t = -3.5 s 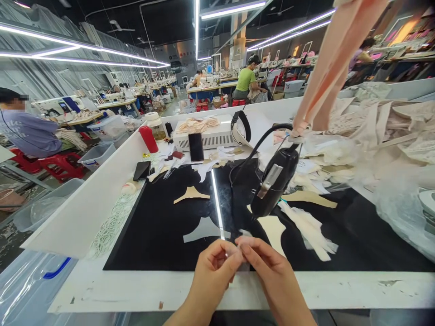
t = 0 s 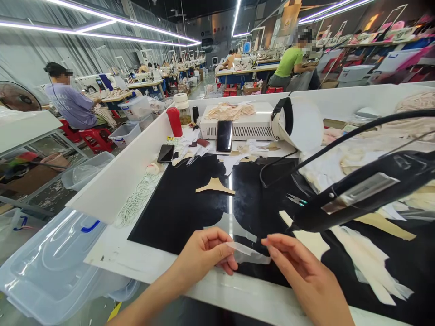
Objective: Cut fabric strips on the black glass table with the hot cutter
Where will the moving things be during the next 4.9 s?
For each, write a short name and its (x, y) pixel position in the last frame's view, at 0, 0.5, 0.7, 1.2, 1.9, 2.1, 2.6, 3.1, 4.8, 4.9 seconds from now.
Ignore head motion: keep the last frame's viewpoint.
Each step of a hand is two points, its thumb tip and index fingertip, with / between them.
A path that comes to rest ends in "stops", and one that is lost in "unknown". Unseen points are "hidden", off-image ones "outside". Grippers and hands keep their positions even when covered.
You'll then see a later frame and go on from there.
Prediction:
black handheld hot cutter: (367, 190) (367, 190) (367, 190) (367, 190) (367, 190) (367, 190) (367, 190) (367, 190) (343, 198) (338, 187)
sheer translucent fabric piece: (246, 254) (237, 245) (236, 235) (231, 229) (231, 229) (231, 229) (230, 228) (233, 225) (242, 237) (242, 237)
left hand: (243, 244)/(233, 253) (237, 236)/(234, 248) (231, 228)/(234, 237) (224, 222)/(224, 224) (225, 227)/(224, 221) (225, 227)/(224, 220) (224, 226)/(223, 219) (227, 228)/(234, 228) (241, 240)/(237, 237) (240, 241)/(238, 236)

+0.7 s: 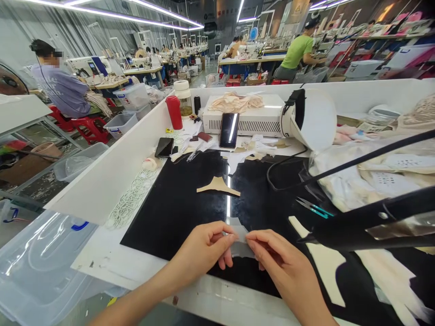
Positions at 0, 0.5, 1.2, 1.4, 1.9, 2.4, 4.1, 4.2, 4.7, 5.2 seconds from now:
black handheld hot cutter: (381, 221) (381, 221) (381, 221) (381, 221) (381, 221) (381, 221) (392, 217) (392, 204) (310, 190) (308, 188)
sheer translucent fabric piece: (241, 243) (235, 233) (234, 233) (234, 233) (233, 232) (237, 230) (246, 242) stops
left hand: (236, 235)/(239, 244) (226, 225)/(226, 226) (227, 230)/(226, 222) (227, 230)/(226, 222) (225, 228)/(224, 221) (231, 233)/(238, 233) (245, 246)/(240, 241) (244, 246)/(241, 240) (245, 244)/(242, 238) (245, 244)/(243, 237)
right hand: (249, 241)/(245, 245) (246, 231)/(239, 227) (244, 230)/(239, 228) (244, 230)/(239, 228) (244, 229)/(240, 228) (245, 230)/(237, 228) (361, 214)/(364, 187) (336, 205)/(357, 186) (268, 205)/(284, 185) (266, 200)/(280, 185)

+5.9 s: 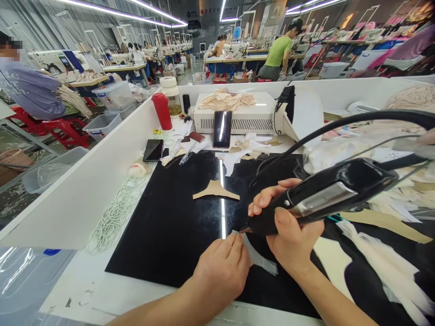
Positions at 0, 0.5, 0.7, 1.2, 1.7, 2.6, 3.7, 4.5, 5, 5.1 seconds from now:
black handheld hot cutter: (323, 196) (312, 191) (308, 190) (407, 236) outside (426, 278) (423, 261) (434, 262) (424, 262) outside
sheer translucent fabric piece: (251, 252) (252, 251) (252, 250) (249, 250) (250, 254) (234, 236) stops
left hand: (250, 256)/(246, 246) (253, 259)/(247, 246) (252, 258)/(247, 245) (249, 259)/(248, 248) (255, 260)/(255, 254) (265, 272)/(264, 270) (269, 279)/(270, 271) stops
right hand: (272, 205)/(280, 188) (263, 201)/(271, 186) (262, 201)/(270, 185) (339, 252)/(334, 216) (387, 293)/(370, 243) (377, 297)/(367, 246) (372, 281)/(365, 237) (386, 280)/(375, 238) (382, 285)/(373, 242) (393, 290)/(380, 237)

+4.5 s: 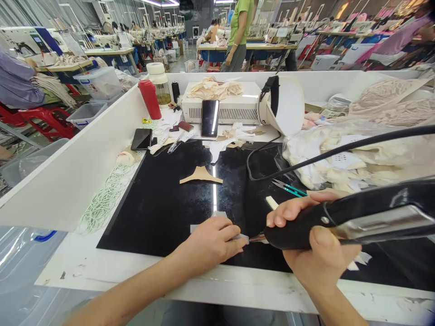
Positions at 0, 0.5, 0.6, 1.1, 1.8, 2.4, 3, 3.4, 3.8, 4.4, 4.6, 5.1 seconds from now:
black handheld hot cutter: (357, 217) (354, 219) (362, 219) (309, 202) (235, 187) (237, 197) (278, 197) (287, 191) (274, 188) (272, 198) (271, 197) (259, 206)
gray T-shaped fabric piece: (220, 216) (220, 216) (220, 216) (220, 216) (220, 216) (220, 216) (221, 227) (221, 230) (218, 232) stops
sheer translucent fabric piece: (220, 216) (219, 216) (220, 215) (217, 228) (217, 228) (217, 228) (224, 225) (223, 229) (224, 231) (223, 234) (223, 233) (215, 236)
left hand: (243, 247)/(244, 240) (241, 245)/(244, 240) (242, 246)/(244, 240) (198, 231)/(200, 218) (186, 217)/(192, 219) (188, 218)/(194, 221) (197, 235)/(201, 238) (208, 243)/(223, 219) (207, 253)/(221, 222) (207, 254)/(222, 220) stops
right hand: (311, 224)/(313, 200) (308, 228)/(311, 203) (313, 230)/(316, 198) (262, 221)/(267, 193) (203, 206)/(213, 183) (204, 213)/(211, 194) (231, 221)/(243, 193) (240, 204)/(254, 180) (233, 202)/(246, 179) (233, 211)/(246, 187) (230, 208)/(242, 187) (220, 220)/(230, 192)

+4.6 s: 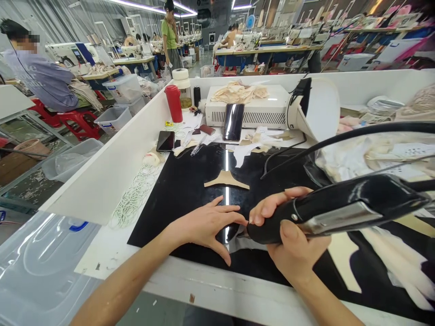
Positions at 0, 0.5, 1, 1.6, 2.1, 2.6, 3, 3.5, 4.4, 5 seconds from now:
black handheld hot cutter: (333, 209) (320, 220) (371, 200) (355, 189) (345, 191) (344, 195) (340, 207) (337, 208) (374, 216) (343, 205)
gray T-shaped fabric piece: (245, 242) (245, 242) (244, 234) (237, 222) (238, 225) (238, 225) (238, 225) (238, 225) (243, 224) (244, 226)
sheer translucent fabric piece: (245, 242) (236, 244) (244, 233) (235, 222) (235, 224) (237, 224) (239, 226) (239, 226) (244, 223) (243, 226)
left hand: (232, 265)/(250, 230) (233, 266)/(253, 229) (229, 239)/(226, 238) (242, 247)/(245, 219) (240, 261)/(247, 222) (242, 258)/(251, 223) (241, 257)/(251, 222) (242, 257)/(251, 225) (236, 233)/(237, 236) (238, 239)/(244, 234)
right hand: (278, 217)/(288, 195) (268, 230)/(276, 200) (316, 213)/(321, 185) (292, 198)/(304, 178) (288, 201)/(302, 182) (289, 206)/(301, 185) (291, 216)/(299, 191) (286, 219)/(296, 196) (328, 221)/(338, 193) (289, 217)/(299, 192)

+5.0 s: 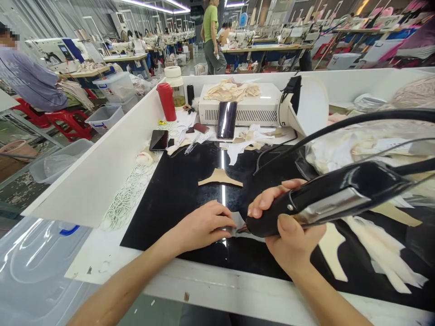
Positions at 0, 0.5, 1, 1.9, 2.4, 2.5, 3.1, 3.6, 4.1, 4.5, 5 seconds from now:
black handheld hot cutter: (326, 198) (330, 204) (333, 189) (388, 217) (388, 217) (388, 217) (388, 217) (388, 217) (376, 184) (335, 201) (326, 204)
left hand: (232, 236)/(238, 230) (232, 235)/(238, 230) (229, 231)/(238, 229) (230, 240)/(241, 230) (231, 240)/(242, 230) (231, 240)/(242, 230) (231, 241)/(241, 231) (229, 244)/(243, 230) (231, 249)/(244, 230) (233, 253)/(246, 231) (235, 255)/(245, 230)
right hand: (277, 212)/(287, 188) (279, 221)/(289, 192) (284, 199)/(294, 179) (301, 223)/(308, 221) (250, 235)/(250, 232) (250, 234)/(249, 232) (262, 257)/(281, 286) (346, 218)/(380, 161) (304, 219)/(317, 168) (287, 223)/(288, 193) (278, 222)/(282, 195)

